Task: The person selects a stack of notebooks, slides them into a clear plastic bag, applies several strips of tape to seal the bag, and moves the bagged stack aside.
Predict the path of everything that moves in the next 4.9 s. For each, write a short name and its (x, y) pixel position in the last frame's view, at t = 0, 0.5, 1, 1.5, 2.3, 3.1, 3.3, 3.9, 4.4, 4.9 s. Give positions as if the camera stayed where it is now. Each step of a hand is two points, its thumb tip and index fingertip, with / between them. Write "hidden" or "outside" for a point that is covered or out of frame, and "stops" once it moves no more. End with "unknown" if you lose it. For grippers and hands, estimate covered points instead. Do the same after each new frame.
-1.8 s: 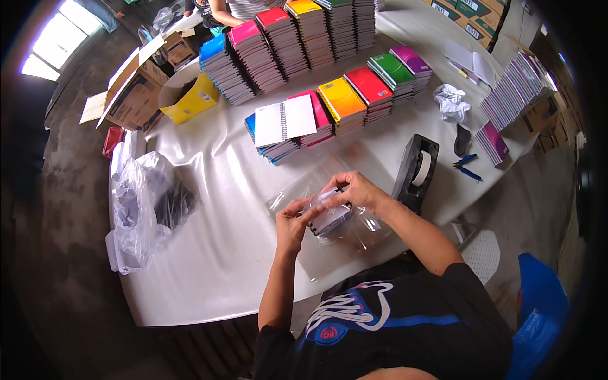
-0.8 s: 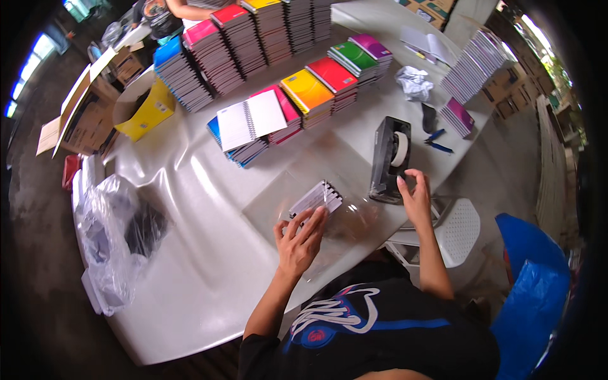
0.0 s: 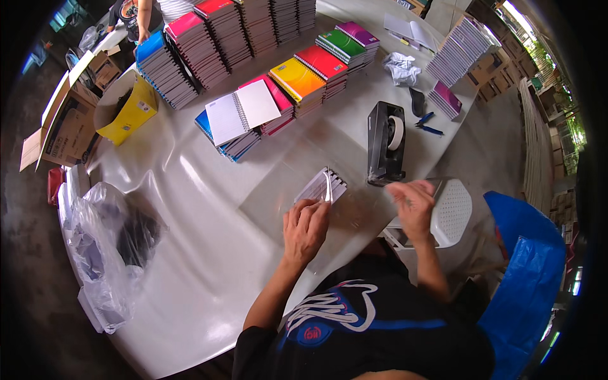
plastic-wrapped stack of spiral notebooks: (320, 191) (322, 194) (326, 198) (324, 208) (324, 208) (322, 198) (328, 196) (325, 197) (322, 198) (320, 200)
left hand: (324, 214)/(328, 200) (329, 219)/(324, 192) (321, 233)/(287, 192) (339, 233)/(326, 225) (329, 251)/(321, 211) (319, 244)/(330, 203) (313, 248)/(341, 205) (309, 250)/(341, 207) (305, 255)/(336, 206) (327, 207)/(317, 196)
right hand: (389, 194)/(387, 194) (329, 204)/(336, 219) (339, 217)/(322, 184) (356, 215)/(350, 204) (353, 228)/(334, 224) (373, 128)/(371, 120) (394, 168)/(396, 167) (390, 180)/(385, 176) (361, 199)/(326, 155) (342, 217)/(323, 149)

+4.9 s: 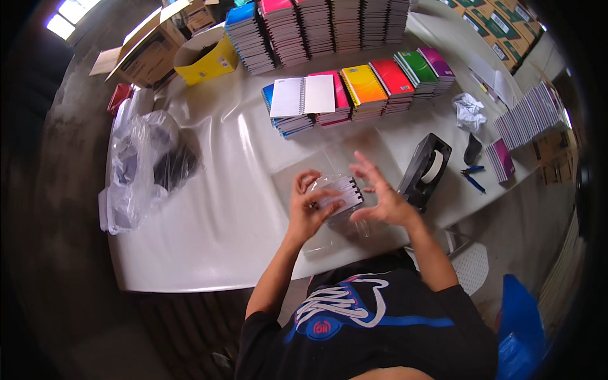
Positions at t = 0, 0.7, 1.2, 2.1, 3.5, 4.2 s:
left hand: (342, 206)/(337, 192) (343, 204)/(290, 165) (339, 187)/(332, 182) (345, 211)/(340, 186) (342, 218)/(336, 199) (341, 224)/(341, 195)
right hand: (350, 219)/(359, 153) (333, 168)/(332, 166) (344, 185)/(332, 171) (371, 217)/(350, 211) (367, 213)/(366, 222) (358, 222)/(366, 234)

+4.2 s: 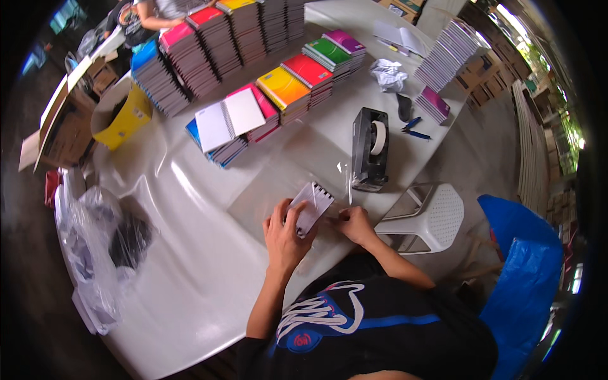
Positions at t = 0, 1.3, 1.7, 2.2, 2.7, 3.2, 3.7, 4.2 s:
plastic-wrapped stack of spiral notebooks: (311, 206) (438, 98) (440, 93) stops
blue spiral notebook: (229, 120) (229, 120) (229, 120) (235, 115) (220, 128) (217, 126) (219, 127) (198, 120)
left hand: (314, 229)/(303, 202) (318, 225)/(285, 222) (269, 206)/(235, 207) (228, 148)/(211, 141) (212, 157)/(199, 152) (209, 135)/(196, 139) (205, 134)/(185, 130) (182, 122)/(172, 136)
right hand: (327, 219)/(339, 226) (448, 97)/(442, 90) (409, 88)/(406, 77) (252, 109)/(267, 87) (236, 152)/(218, 139) (228, 142)/(220, 136) (234, 141)/(217, 134) (223, 117)/(215, 111)

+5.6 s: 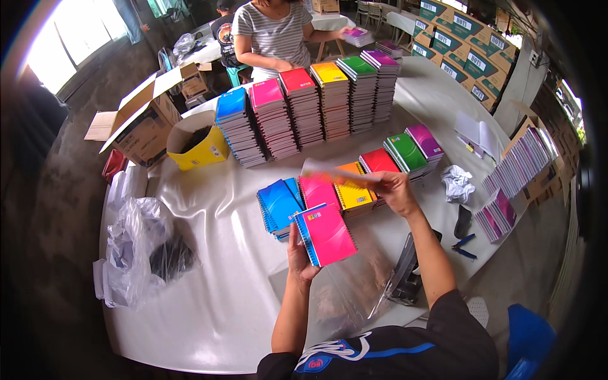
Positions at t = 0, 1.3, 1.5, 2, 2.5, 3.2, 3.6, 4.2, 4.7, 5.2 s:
yellow spiral notebook: (352, 189) (346, 208) (353, 205) (337, 207) hidden hidden hidden hidden hidden hidden
red spiral notebook: (379, 163) (354, 240) (372, 246) (375, 231) (320, 218) hidden hidden hidden hidden hidden
red spiral notebook: hidden (383, 170) (351, 243) (354, 238) (349, 252) (349, 269) (353, 271) (353, 300) (350, 296) (347, 291)
green spiral notebook: (406, 152) (406, 152) (406, 152) (373, 195) (354, 223) (362, 228) (366, 229) hidden hidden hidden
green spiral notebook: hidden hidden hidden (405, 153) (406, 155) (336, 235) (341, 235) (333, 263) (320, 253) (315, 248)
purple spiral notebook: (425, 141) (425, 141) (425, 141) (425, 141) (425, 141) (423, 140) (397, 164) (359, 256) (344, 257) (340, 252)
left hand: (292, 225)/(320, 215) (332, 222)/(353, 217) (326, 221)/(354, 216) (340, 231)/(353, 221) (341, 238)/(346, 222) (328, 249)/(339, 231) (330, 246)/(343, 231) (331, 271)/(351, 255) (325, 268)/(344, 256) (321, 264)/(339, 251)
right hand: (366, 190)/(360, 178) (402, 182)/(397, 169) (383, 195)/(369, 185) (391, 213)/(390, 203) (416, 176)/(410, 161) (436, 158)/(430, 140) (416, 181)/(412, 170) (378, 228)/(362, 230) (426, 172)/(417, 140) (433, 158)/(430, 150)

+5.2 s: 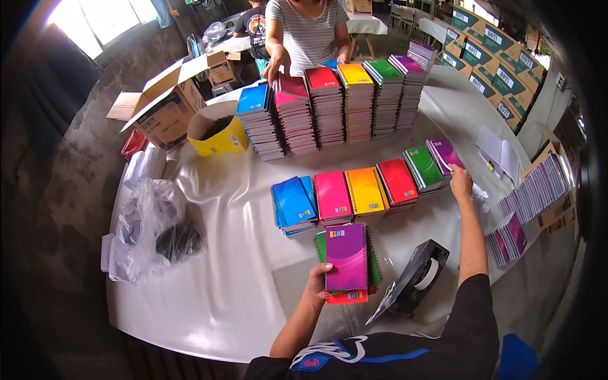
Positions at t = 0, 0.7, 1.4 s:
green spiral notebook: (321, 249) (322, 252) (310, 261)
purple spiral notebook: (346, 256) (345, 258) (332, 268)
purple spiral notebook: (445, 156) (424, 166) hidden
right hand: (453, 173)/(451, 164) (438, 183)/(434, 173) (339, 232)/(322, 203)

